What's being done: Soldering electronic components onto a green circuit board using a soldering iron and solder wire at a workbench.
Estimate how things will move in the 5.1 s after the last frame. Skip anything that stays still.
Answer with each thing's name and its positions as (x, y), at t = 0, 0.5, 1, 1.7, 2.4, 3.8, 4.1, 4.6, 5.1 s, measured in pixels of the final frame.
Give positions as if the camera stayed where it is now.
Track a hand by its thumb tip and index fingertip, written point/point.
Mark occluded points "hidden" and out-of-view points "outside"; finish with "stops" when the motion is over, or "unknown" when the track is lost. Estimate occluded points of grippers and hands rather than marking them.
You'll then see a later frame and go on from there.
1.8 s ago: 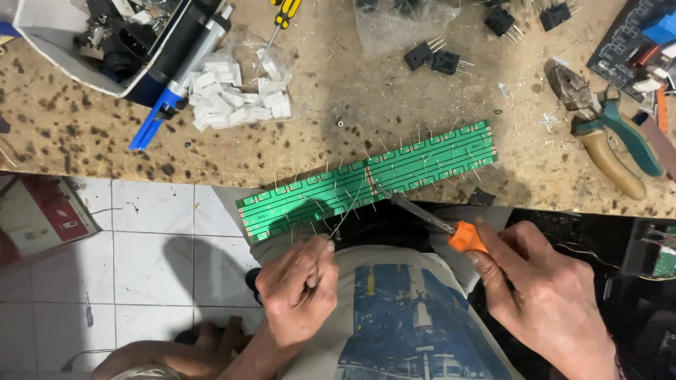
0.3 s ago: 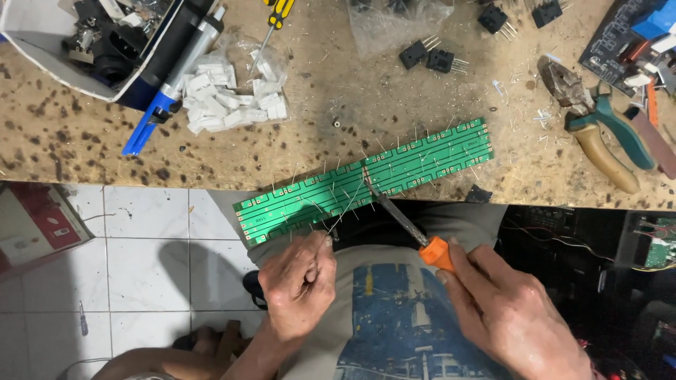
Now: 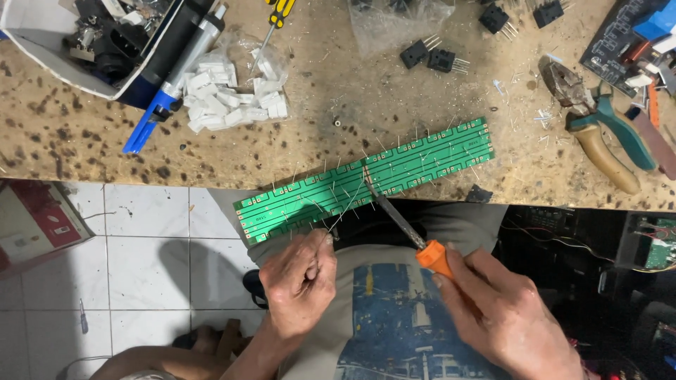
orange-handled soldering iron: (429, 253) (424, 256) (421, 257) (423, 259) (421, 260) (474, 225) (484, 185) (476, 191) (461, 203)
thin silver solder wire: (331, 230) (332, 228) (335, 223) (336, 218) (336, 218) (330, 217) (327, 215) (332, 209) (335, 210)
left hand: (324, 237)/(330, 239) (326, 238)/(331, 237) (330, 233)/(333, 232) (329, 228)/(336, 230) (329, 227)/(339, 233) (319, 226)/(329, 240) (323, 221)/(327, 241) (325, 223)/(329, 237) (330, 225)/(335, 234)
right hand: (444, 282)/(444, 250) (439, 287)/(439, 258) (432, 288)/(438, 258) (436, 291)/(439, 262) (435, 290)/(439, 260) (489, 254)/(489, 225) (508, 209)/(508, 180) (498, 215)/(499, 190) (482, 228)/(488, 205)

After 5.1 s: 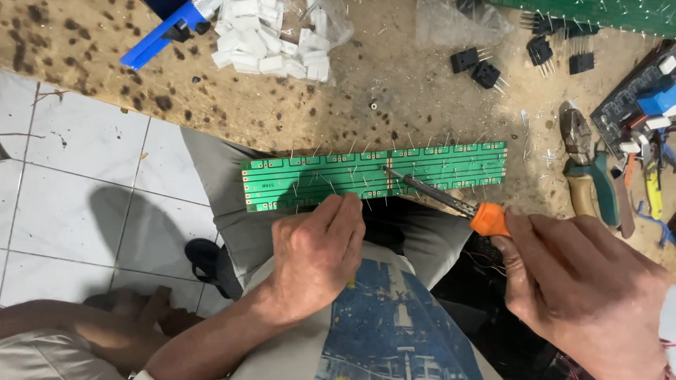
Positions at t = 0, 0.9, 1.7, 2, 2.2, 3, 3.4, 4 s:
orange-handled soldering iron: (485, 217) (478, 221) (468, 230) (492, 232) (504, 228) (472, 227) (469, 228) (479, 227)
right hand: (501, 246)/(511, 226) (503, 246)/(504, 231) (483, 264)/(481, 247) (498, 281)/(512, 264) (510, 266)/(531, 240) (488, 253)/(492, 241) (483, 267)/(486, 238) (487, 264)/(497, 249)

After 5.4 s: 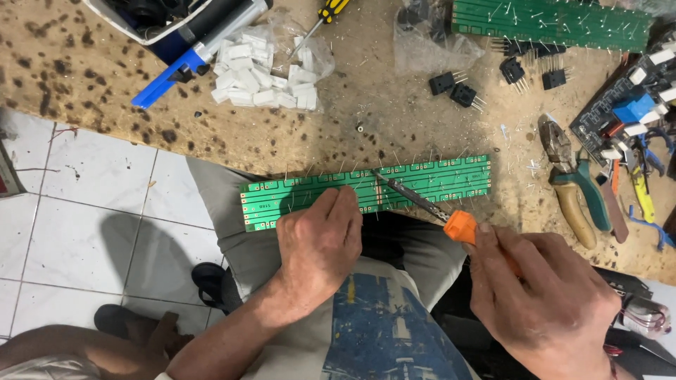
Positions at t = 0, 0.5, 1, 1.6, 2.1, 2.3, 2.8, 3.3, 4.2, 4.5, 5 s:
orange-handled soldering iron: (457, 225) (455, 225) (455, 225) (457, 224) (467, 225) (473, 227) (455, 231) (474, 227) (448, 221) (444, 221) (441, 221)
thin silver solder wire: (352, 188) (353, 187) (355, 186) (354, 194) (343, 204) (345, 217) (410, 274) (407, 284) (320, 215) stops
left hand: (348, 200)/(347, 218) (349, 200)/(348, 215) (352, 199)/(350, 213) (346, 205)/(353, 210) (336, 223)/(349, 214) (337, 238)/(351, 232) (410, 287)/(415, 275) (390, 301)/(400, 290) (303, 241)/(319, 221) (300, 236)/(317, 219) (298, 232)/(315, 219)
right hand: (470, 246)/(475, 239) (467, 250)/(473, 242) (472, 242)/(471, 242) (476, 238)/(470, 241) (478, 250)/(486, 245) (488, 241)/(498, 240) (422, 260)/(425, 269) (439, 255)/(442, 260) (462, 238)/(467, 217) (458, 236)/(460, 214) (455, 235)/(458, 218)

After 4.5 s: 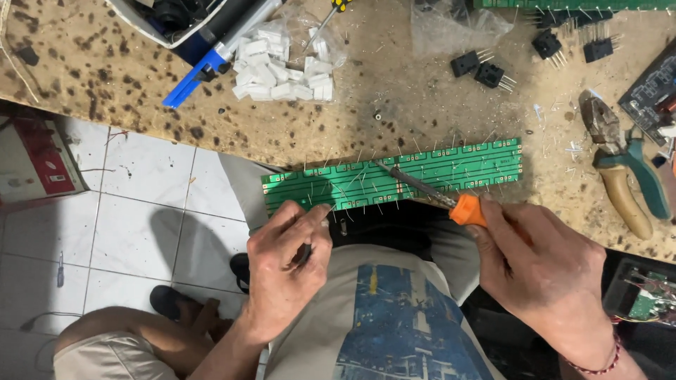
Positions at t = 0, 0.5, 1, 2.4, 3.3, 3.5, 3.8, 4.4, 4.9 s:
orange-handled soldering iron: (464, 209) (460, 209) (458, 211) (461, 212) (462, 210) (462, 210) (461, 212) (482, 210) (451, 210)
left hand: (315, 225)/(331, 209) (314, 222)/(329, 209) (317, 219)/(333, 207) (323, 213)/(335, 201) (317, 216)/(329, 203) (315, 219)/(328, 203) stops
right hand: (479, 224)/(480, 202) (475, 224)/(478, 206) (471, 228)/(477, 210) (473, 228)/(478, 214) (485, 216)/(478, 214) (483, 215)/(478, 217) (485, 219)/(477, 219) (497, 226)/(504, 218) (466, 225)/(472, 215)

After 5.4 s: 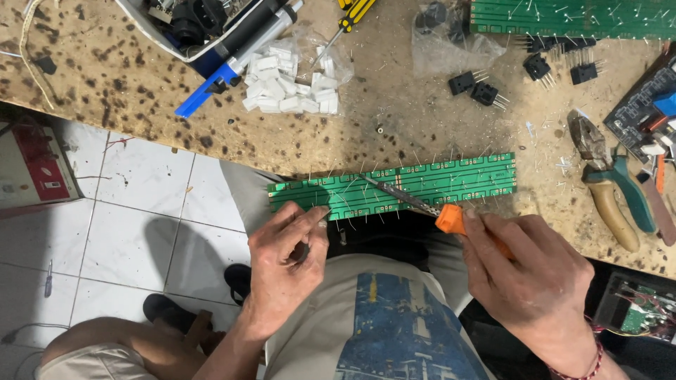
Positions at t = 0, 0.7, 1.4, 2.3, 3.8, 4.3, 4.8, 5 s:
orange-handled soldering iron: (447, 217) (448, 217) (447, 218) (457, 219) (448, 234) stops
right hand: (465, 232)/(466, 220) (468, 229)/(464, 216) (466, 228)/(461, 217) (471, 231)/(475, 220) (467, 256)/(468, 230) (465, 260)/(470, 236) (466, 254)/(472, 228) (466, 255)/(471, 223)

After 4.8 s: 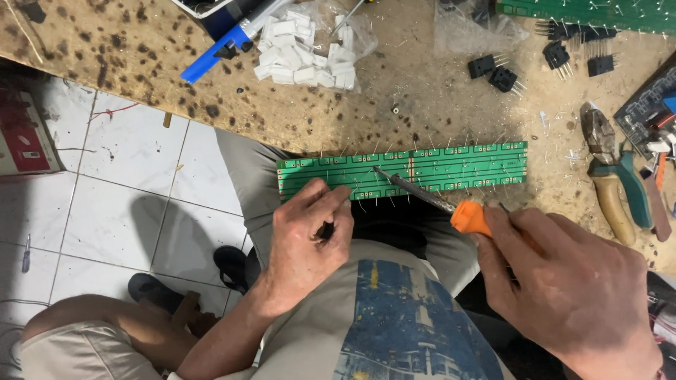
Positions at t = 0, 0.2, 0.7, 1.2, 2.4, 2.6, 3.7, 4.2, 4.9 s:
orange-handled soldering iron: (465, 216) (464, 215) (462, 215) (473, 213) (474, 181) (485, 189) (471, 187) (491, 211) (483, 211)
thin silver solder wire: (350, 188) (350, 188) (353, 188) (350, 188) (377, 194) (374, 195) (375, 187) (367, 190) (368, 181)
left hand: (341, 201)/(355, 194) (341, 203)/(354, 193) (342, 203)/(358, 193) (337, 202)/(353, 193) (370, 197)/(396, 158) (368, 194)/(394, 163) (365, 194)/(377, 187) (353, 204)/(367, 194) (357, 189)/(367, 184)
right hand: (481, 240)/(488, 214) (481, 241)/(487, 209) (483, 257)/(483, 215) (491, 239)/(495, 217) (479, 204)/(483, 181) (489, 209)/(495, 190) (470, 207)/(482, 186) (505, 235)/(513, 208) (499, 232)/(501, 206)

